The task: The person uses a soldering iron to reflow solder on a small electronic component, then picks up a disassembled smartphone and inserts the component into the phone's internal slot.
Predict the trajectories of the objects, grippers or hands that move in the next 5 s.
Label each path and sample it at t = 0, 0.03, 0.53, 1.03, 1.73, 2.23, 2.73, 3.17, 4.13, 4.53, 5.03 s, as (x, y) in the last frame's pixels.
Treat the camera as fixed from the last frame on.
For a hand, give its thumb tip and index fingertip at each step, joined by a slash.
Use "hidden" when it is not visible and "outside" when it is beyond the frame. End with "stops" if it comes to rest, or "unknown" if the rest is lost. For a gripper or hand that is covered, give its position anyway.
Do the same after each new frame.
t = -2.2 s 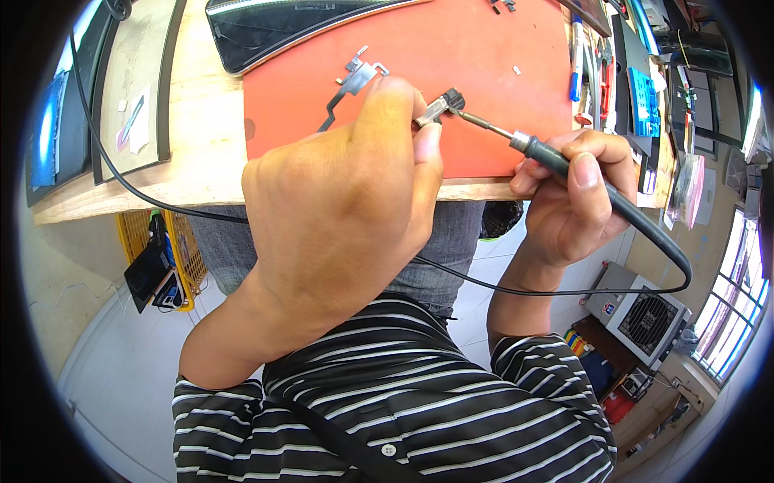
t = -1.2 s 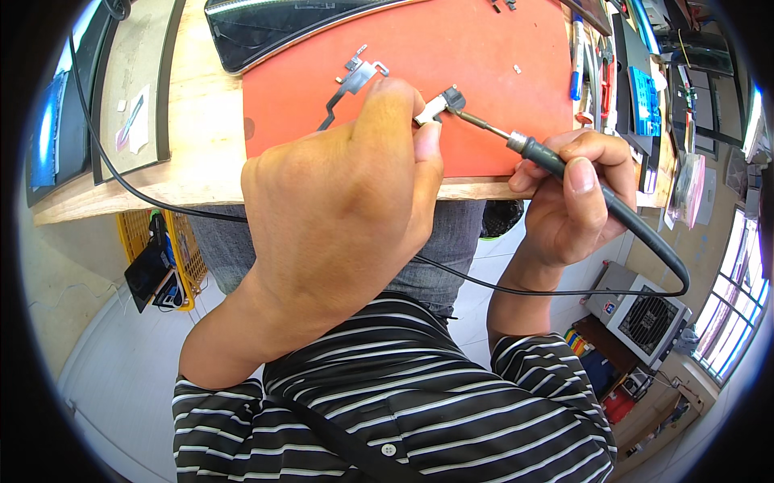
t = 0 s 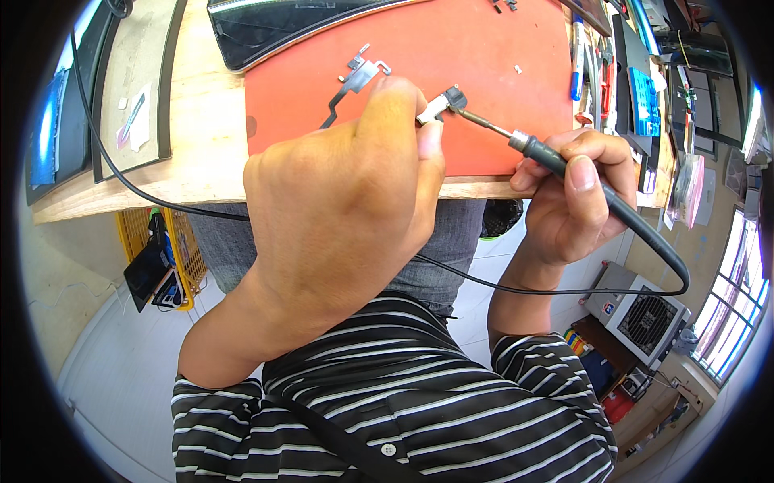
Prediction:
black-handled soldering iron: (545, 156) (545, 156) (545, 155) (546, 156) (582, 138) (586, 125) (581, 120) (584, 121) stops
black sensor flex cable: (354, 81) (354, 81) (354, 81) (354, 81) (354, 81) (354, 81) (371, 73) (386, 67) (422, 85) (423, 88) (433, 87)
right hand: (575, 157)/(574, 148) (575, 156)/(574, 147) (577, 156)/(574, 145) (576, 155)/(574, 146) (612, 161)/(598, 131) (618, 159)/(590, 115) (616, 149)/(582, 105) (620, 156)/(584, 106) (626, 163)/(587, 106) stops

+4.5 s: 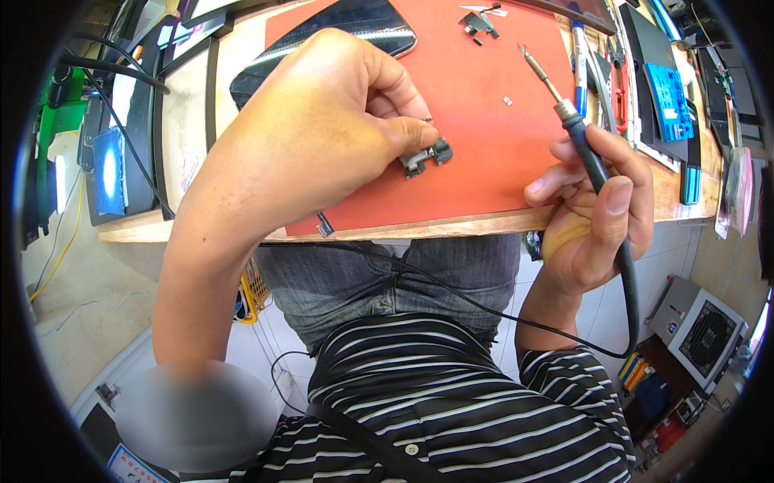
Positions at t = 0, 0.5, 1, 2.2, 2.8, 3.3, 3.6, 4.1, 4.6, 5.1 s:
black-handled soldering iron: (584, 149) (584, 149) (583, 147) (582, 143) (581, 147) (581, 147) (580, 147) (607, 144) (537, 124) (545, 134)
black sensor flex cable: (421, 135) (431, 133) (409, 137) (397, 157) (414, 145) (414, 144) (354, 230) (343, 222) (340, 218) (373, 208)
left hand: (423, 137)/(410, 137) (414, 121)/(406, 118) (403, 143)/(415, 112) (365, 129)/(407, 99) (391, 141)/(409, 103) (403, 148)/(412, 125) (407, 139)/(407, 132) (412, 137)/(405, 129) (411, 129)/(403, 124) (407, 134)/(405, 134)
right hand: (628, 185)/(589, 124) (628, 186)/(588, 124) (629, 185)/(588, 124) (624, 181)/(586, 125) (629, 179)/(582, 122) (622, 180)/(583, 123) (620, 180)/(583, 122) (611, 206)/(581, 142) (485, 173)/(499, 147) (489, 186)/(506, 158)

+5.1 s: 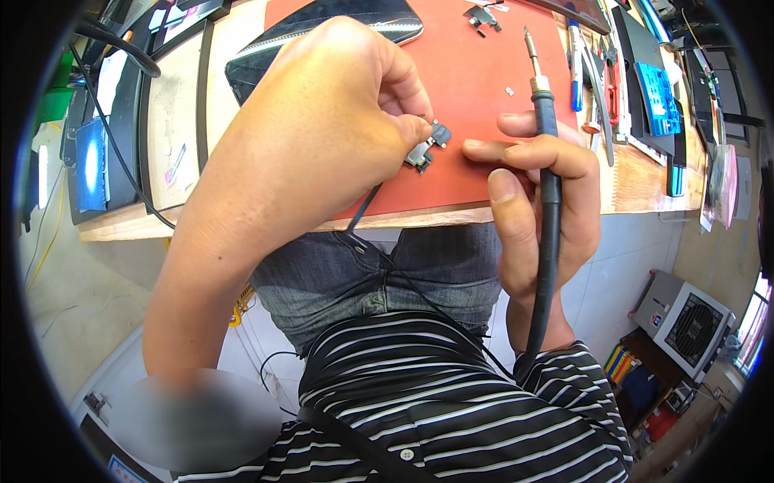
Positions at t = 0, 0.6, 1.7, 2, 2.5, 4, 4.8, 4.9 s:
black-handled soldering iron: (547, 123) (529, 121) (567, 125) (605, 138) (589, 174) (534, 186) stops
small silver and black speaker module: (428, 145) (428, 145) (428, 145) (428, 145) (428, 145) (447, 135) stops
black sensor flex cable: (370, 198) (353, 219) (361, 220) (356, 229) (360, 238) stops
left hand: (407, 123)/(404, 122) (412, 124)/(406, 124) (409, 131)/(400, 128) (411, 127)/(402, 127) (439, 127)/(433, 119) (446, 130)/(435, 96) unknown
right hand: (491, 174)/(509, 146) (475, 183)/(489, 150) (539, 180)/(547, 125) (607, 184)/(610, 124) (605, 180)/(604, 163) (541, 186)/(563, 181) stops

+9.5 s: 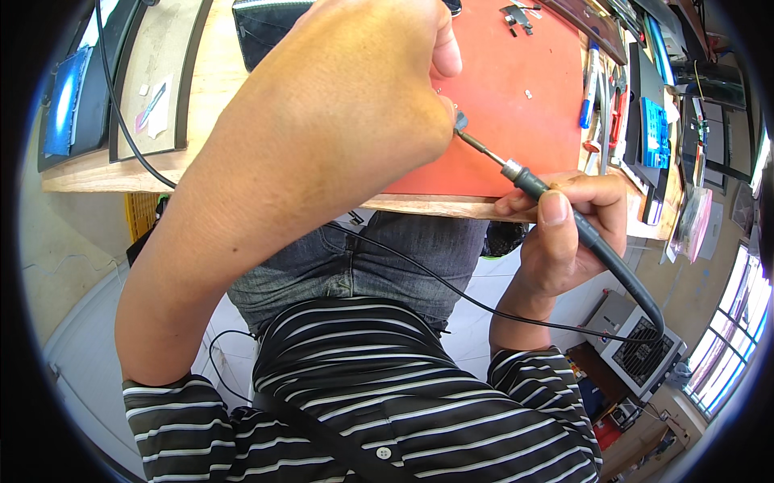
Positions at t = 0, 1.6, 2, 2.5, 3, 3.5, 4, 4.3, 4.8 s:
black-handled soldering iron: (537, 190) hidden (537, 192) (550, 208) (576, 210) stops
small silver and black speaker module: (460, 122) (459, 123) (459, 123) (458, 123) (440, 127) stops
black sensor flex cable: (356, 219) (355, 219) (354, 218) (353, 218) (390, 162) (457, 175) (412, 130) (431, 115) (403, 152)
left hand: (463, 112)/(456, 74) (462, 114)/(457, 77) (464, 112)/(460, 75) (467, 115)/(463, 74) (446, 93)/(448, 77) (410, 160)/(478, 107) (396, 124)/(424, 106) (416, 105)/(425, 100) (426, 114)/(418, 108)

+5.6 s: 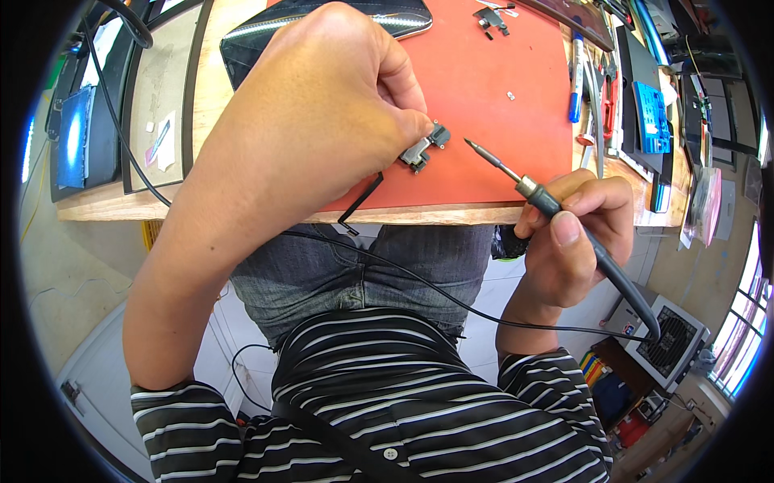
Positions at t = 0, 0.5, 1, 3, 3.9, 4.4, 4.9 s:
black-handled soldering iron: (550, 208) (537, 205) (528, 205) (520, 204) (520, 203) (522, 204) hidden
right hand: (563, 212)/(578, 202) (543, 210)/(562, 201) (528, 211)/(551, 196) (515, 209)/(541, 198) stops

